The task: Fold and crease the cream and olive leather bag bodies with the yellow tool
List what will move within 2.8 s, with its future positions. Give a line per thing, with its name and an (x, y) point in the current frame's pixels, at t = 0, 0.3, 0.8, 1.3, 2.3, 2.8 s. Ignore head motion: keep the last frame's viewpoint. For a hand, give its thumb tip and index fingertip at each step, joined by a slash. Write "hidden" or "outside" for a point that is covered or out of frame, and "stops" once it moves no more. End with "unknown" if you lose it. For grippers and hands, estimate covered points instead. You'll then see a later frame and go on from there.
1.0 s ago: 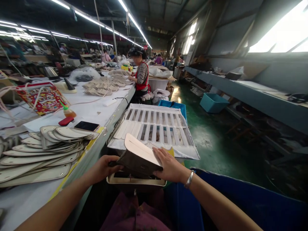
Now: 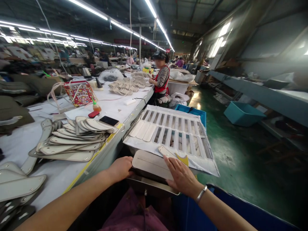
cream-topped oblong insert: (152, 166) (144, 171) (144, 176) (144, 172) (153, 173) (151, 173)
olive leather bag body with handle: (150, 184) (144, 181) (144, 182) (144, 177) (152, 176) (150, 174)
left hand: (131, 170)/(132, 168) (124, 160)/(124, 161) (129, 165)/(128, 163) (132, 164)/(136, 160) (150, 182)/(170, 181) (152, 189)/(169, 185)
right hand: (169, 180)/(164, 157) (162, 181)/(151, 164) (163, 193)/(151, 172) (159, 189)/(148, 169) (178, 183)/(171, 175) (180, 182)/(172, 174)

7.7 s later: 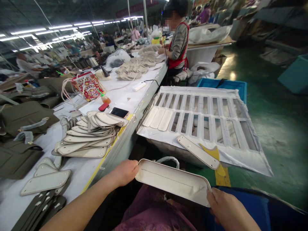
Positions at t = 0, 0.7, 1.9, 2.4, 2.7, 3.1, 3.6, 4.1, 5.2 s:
cream-topped oblong insert: (172, 182) (172, 182) (168, 180) (165, 181) (165, 180) (165, 180) (169, 179) (172, 186) (172, 180)
olive leather bag body with handle: (172, 182) (172, 182) (168, 181) (165, 181) (165, 180) (165, 180) (169, 180) (172, 188) (173, 183)
left hand: (139, 165)/(136, 172) (141, 166)/(135, 171) (143, 167)/(136, 172) (200, 215)/(208, 195) (194, 197)/(199, 188) (190, 186)/(196, 193) (193, 186)/(198, 188) (197, 199)/(196, 197) (197, 202)/(207, 203)
right hand: (213, 199)/(210, 206) (211, 196)/(211, 207) (212, 193)/(210, 205) (212, 193)/(211, 207) (209, 191)/(210, 205) (210, 192)/(212, 208) (212, 194)/(212, 206) stops

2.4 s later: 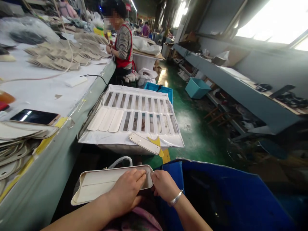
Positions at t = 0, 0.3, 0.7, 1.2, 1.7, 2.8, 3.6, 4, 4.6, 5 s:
cream-topped oblong insert: (113, 184) (113, 182) (113, 183) (117, 179) (119, 185) (119, 179) (117, 180) (113, 182) stops
olive leather bag body with handle: (113, 184) (113, 182) (113, 183) (117, 180) (120, 186) (120, 181) (117, 181) (113, 182) stops
left hand: (144, 197)/(149, 176) (138, 185)/(142, 174) (136, 176)/(140, 180) (139, 174)/(143, 175) (141, 184)/(141, 183) (141, 187)/(149, 183) (136, 192)/(144, 187) (140, 193)/(141, 187) (139, 199)/(143, 182) (136, 194)/(142, 185)
right hand: (152, 173)/(152, 184) (151, 173)/(152, 183) (151, 173)/(153, 184) (152, 174)/(153, 183) (154, 174)/(154, 183) (153, 174)/(153, 184) (153, 172)/(155, 183) (154, 164)/(151, 182) (150, 173)/(153, 182) (151, 172)/(153, 181)

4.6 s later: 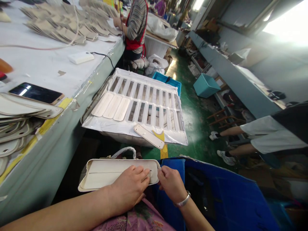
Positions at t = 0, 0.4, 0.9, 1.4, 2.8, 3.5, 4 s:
left hand: (147, 195)/(151, 178) (144, 189)/(150, 180) (144, 188)/(150, 181) (147, 188)/(150, 182) (148, 183)/(154, 175) (149, 184)/(151, 179) (149, 187)/(152, 180)
right hand: (158, 169)/(161, 179) (159, 169)/(161, 179) (158, 169)/(161, 179) (160, 167)/(160, 172) (156, 166)/(160, 175) (157, 165)/(160, 174) (158, 170)/(155, 170)

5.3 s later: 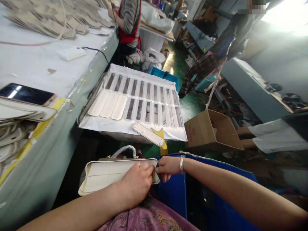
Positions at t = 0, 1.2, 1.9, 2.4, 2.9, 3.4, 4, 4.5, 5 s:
cream-topped oblong insert: (118, 175) (126, 173) (132, 179) (127, 182) (127, 179) (126, 180) (123, 179) (122, 178) (127, 172)
olive leather bag body with handle: (118, 175) (126, 171) (132, 179) (127, 182) (127, 176) (126, 177) (123, 175) (122, 174) (127, 169)
left hand: (153, 186)/(152, 179) (96, 172)/(94, 172) (147, 168)/(154, 168) (145, 173)/(151, 167) (135, 170)/(143, 169) (122, 171)/(135, 166) (103, 170)/(118, 165) (87, 172)/(100, 165) (95, 171)/(105, 162)
right hand: (152, 174)/(163, 179) (158, 169)/(160, 173) (155, 164)/(156, 166) (155, 167)/(158, 171) (151, 165)/(150, 161) (138, 165)/(132, 165) (126, 163)/(123, 167) (107, 164)/(104, 166) (122, 163)/(114, 161)

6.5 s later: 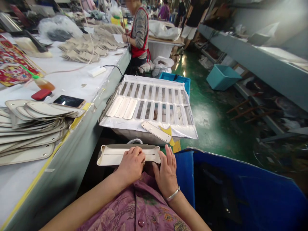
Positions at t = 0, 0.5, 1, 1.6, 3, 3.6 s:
cream-topped oblong insert: (129, 156) (128, 158) (127, 158) (127, 156) (122, 154) (126, 155)
olive leather bag body with handle: (129, 157) (128, 161) (127, 162) (126, 161) (122, 158) (126, 160)
left hand: (143, 162)/(144, 160) (132, 165)/(131, 167) (126, 166)/(126, 164) (115, 162)/(117, 165) (93, 160)/(98, 162) (96, 160)/(104, 150)
right hand: (156, 162)/(156, 154) (151, 176)/(146, 164) (140, 177)/(135, 164) (131, 174)/(128, 163) (109, 171)/(106, 161) (130, 171)/(128, 159)

